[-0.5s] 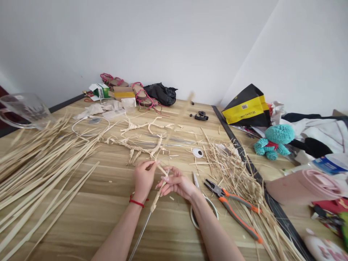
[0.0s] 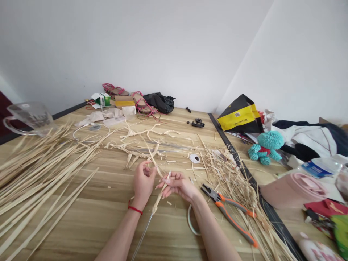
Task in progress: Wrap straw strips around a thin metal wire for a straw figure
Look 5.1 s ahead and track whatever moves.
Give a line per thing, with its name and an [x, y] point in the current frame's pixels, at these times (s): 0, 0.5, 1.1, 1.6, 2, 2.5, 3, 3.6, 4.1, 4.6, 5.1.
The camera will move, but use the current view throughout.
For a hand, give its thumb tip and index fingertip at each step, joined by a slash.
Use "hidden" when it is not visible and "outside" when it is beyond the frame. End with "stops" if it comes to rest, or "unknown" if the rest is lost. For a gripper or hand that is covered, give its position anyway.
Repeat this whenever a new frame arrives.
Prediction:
thin metal wire partly wrapped in straw: [156, 207] [160, 202] [162, 202] [161, 200] [156, 194] [157, 194] [156, 192] [159, 196] stops
long flat straw strip: [150, 152] [156, 163] [151, 158] [154, 157] [187, 170] [219, 159] [226, 165] [187, 173] [184, 168] stops
left hand: [156, 168]/[151, 162] [173, 191]/[175, 171] [176, 188]/[179, 173] [174, 185]/[177, 172] [168, 177]/[168, 165] [169, 178]/[169, 165] [167, 174]/[167, 164] [172, 180]/[171, 167] stops
right hand: [166, 182]/[161, 180] [169, 180]/[167, 182] [173, 187]/[171, 180] [180, 185]/[179, 181] [197, 172]/[198, 175] [219, 155]/[222, 150] [253, 160]/[261, 156] [193, 163]/[191, 158] [190, 167]/[188, 164] stops

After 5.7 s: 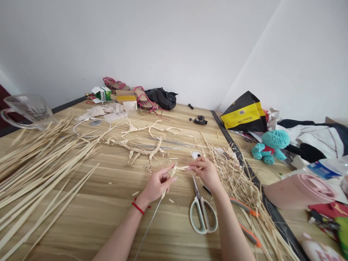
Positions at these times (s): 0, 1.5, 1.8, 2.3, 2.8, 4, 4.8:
thin metal wire partly wrapped in straw: [163, 195] [164, 195] [164, 195] [165, 195] [168, 197] [166, 198] [164, 208]
long flat straw strip: [185, 168] [184, 165] [183, 165] [179, 167] [181, 168] [182, 167] [186, 176]
left hand: [176, 179]/[175, 164] [177, 179]/[176, 163] [177, 179]/[175, 162] [178, 179]/[171, 159] [181, 183]/[175, 170] [174, 171]/[172, 182] [174, 179]/[175, 189]
right hand: [189, 167]/[187, 165] [190, 166]/[188, 165] [189, 166]/[186, 165] [186, 166]/[185, 169] [185, 165]/[188, 173] [187, 161]/[188, 156] [176, 178]/[177, 190]

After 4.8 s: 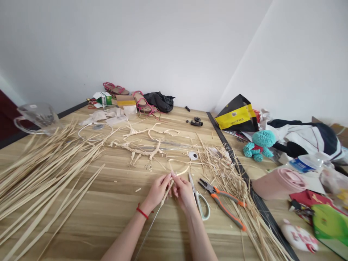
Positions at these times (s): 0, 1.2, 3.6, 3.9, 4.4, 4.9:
long flat straw strip: [182, 173] [180, 178] [105, 200] [118, 179] [127, 171] [122, 166]
left hand: [172, 176]/[172, 185] [166, 193]/[164, 203] [136, 199]/[139, 187] [169, 194]/[172, 184] [176, 187]/[180, 184] [175, 180]/[177, 182]
right hand: [174, 175]/[174, 185] [172, 185]/[170, 199] [181, 182]/[174, 190] [179, 184]/[173, 186] [174, 189]/[170, 188] [174, 189]/[169, 188]

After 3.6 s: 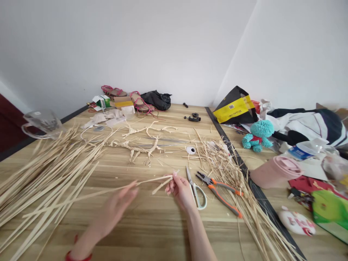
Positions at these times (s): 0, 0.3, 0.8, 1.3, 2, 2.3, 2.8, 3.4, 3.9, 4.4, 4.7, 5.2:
thin metal wire partly wrapped in straw: [156, 191] [158, 189] [156, 190] [155, 191] [153, 195] [153, 195] [152, 197] [151, 198] [150, 198] [150, 197] [150, 194] [152, 191]
long flat straw strip: [103, 192] [115, 173] [123, 166] [118, 161] [119, 213] [115, 210] [124, 220] [110, 214] [109, 216] [94, 210] [88, 187] [95, 143]
left hand: [133, 191]/[136, 181] [163, 185]/[167, 177] [170, 178]/[174, 176] [169, 172]/[173, 174] [166, 179]/[168, 177] [163, 180]/[165, 178] [163, 184]/[166, 179] [163, 182]/[167, 181] [161, 182]/[164, 179] [161, 181]/[164, 180] [161, 175]/[163, 178] [163, 174]/[165, 177]
right hand: [175, 174]/[169, 181] [173, 176]/[168, 178] [169, 181]/[165, 180] [168, 181]/[164, 180] [173, 174]/[172, 179] [171, 175]/[170, 180] [169, 176]/[166, 181] [169, 176]/[167, 182] [171, 175]/[166, 180] [170, 177]/[164, 180] [169, 180]/[163, 180] [170, 180]/[163, 180]

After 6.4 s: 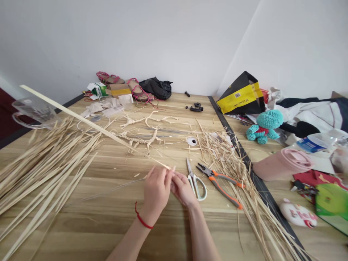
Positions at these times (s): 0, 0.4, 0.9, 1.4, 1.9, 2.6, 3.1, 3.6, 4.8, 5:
thin metal wire partly wrapped in straw: [154, 175] [157, 173] [157, 177] [160, 181] [161, 195] [152, 191] [152, 195] [150, 196] [150, 193] [150, 192]
long flat straw strip: [101, 129] [221, 223] [218, 211] [223, 206] [220, 190] [217, 188] [197, 188] [182, 200] [188, 162] [188, 164]
left hand: [172, 173]/[173, 173] [188, 188]/[180, 168] [184, 189]/[174, 161] [158, 185]/[159, 195] [168, 165]/[176, 169] [164, 165]/[170, 166] [163, 166]/[169, 170] [163, 168]/[170, 172] [163, 167]/[166, 166] [163, 167]/[168, 165]
right hand: [171, 174]/[165, 172] [174, 176]/[170, 169] [177, 167]/[171, 167] [178, 167]/[172, 165] [173, 169]/[168, 172] [159, 174]/[159, 175] [157, 177]/[158, 178] [156, 179]/[157, 180] [170, 166]/[168, 173] [159, 174]/[158, 177]

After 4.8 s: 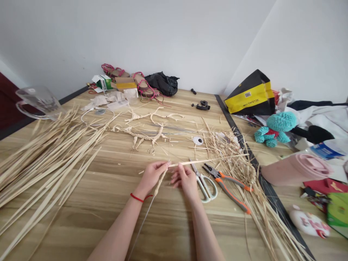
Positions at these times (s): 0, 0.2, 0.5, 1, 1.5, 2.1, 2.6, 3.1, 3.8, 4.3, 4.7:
thin metal wire partly wrapped in straw: [156, 191] [156, 191] [153, 199] [150, 206] [151, 202] [153, 203] [157, 204] [151, 203] [153, 205] [154, 204] [154, 201]
long flat straw strip: [196, 162] [197, 163] [197, 166] [193, 152] [168, 142] [168, 142] [169, 142] [166, 145] [184, 148] [167, 143] [166, 143]
left hand: [170, 165]/[172, 165] [170, 165]/[174, 164] [162, 155]/[177, 162] [159, 155]/[173, 166] [164, 162]/[163, 152] [166, 163]/[162, 151] [166, 163]/[163, 152] [160, 160]/[158, 150] [163, 159]/[175, 162] [168, 166]/[167, 153] [169, 167]/[168, 154]
right hand: [178, 165]/[174, 172] [166, 173]/[164, 175] [161, 178]/[160, 182] [156, 185]/[155, 187] [158, 183]/[159, 181] [164, 177]/[157, 180] [167, 174]/[158, 176] [166, 175]/[156, 176] [161, 180]/[155, 178] [163, 180]/[159, 176] [166, 179]/[161, 174]

